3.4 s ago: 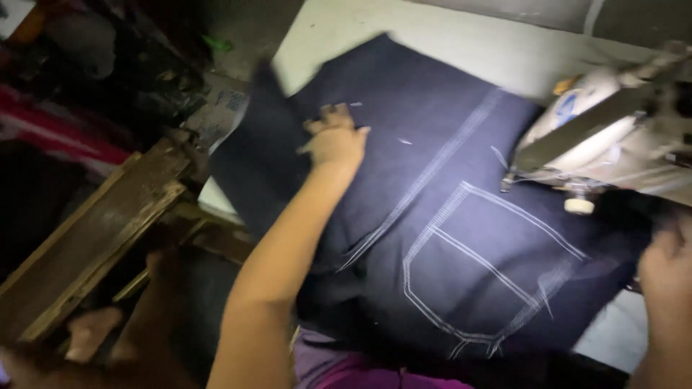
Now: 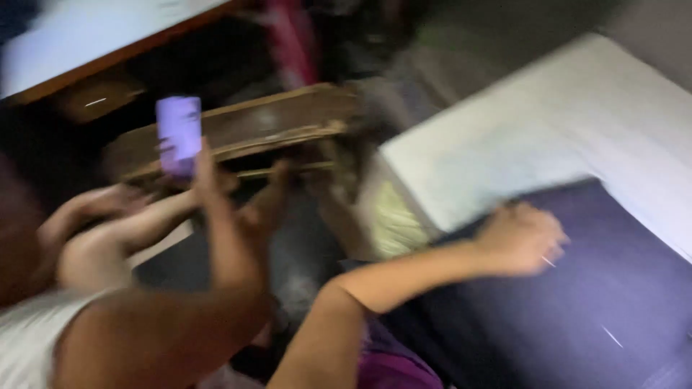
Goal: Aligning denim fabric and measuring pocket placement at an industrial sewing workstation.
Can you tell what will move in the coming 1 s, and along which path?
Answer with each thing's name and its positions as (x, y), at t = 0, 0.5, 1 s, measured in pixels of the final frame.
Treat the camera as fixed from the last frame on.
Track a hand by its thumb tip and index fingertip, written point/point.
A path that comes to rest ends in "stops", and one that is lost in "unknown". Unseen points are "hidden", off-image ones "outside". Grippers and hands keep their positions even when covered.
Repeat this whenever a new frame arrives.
dark denim fabric with stitched pocket: (605, 313) (650, 382) (652, 359)
left hand: (555, 250)/(563, 242) (627, 236)/(637, 209) (608, 218)/(614, 190)

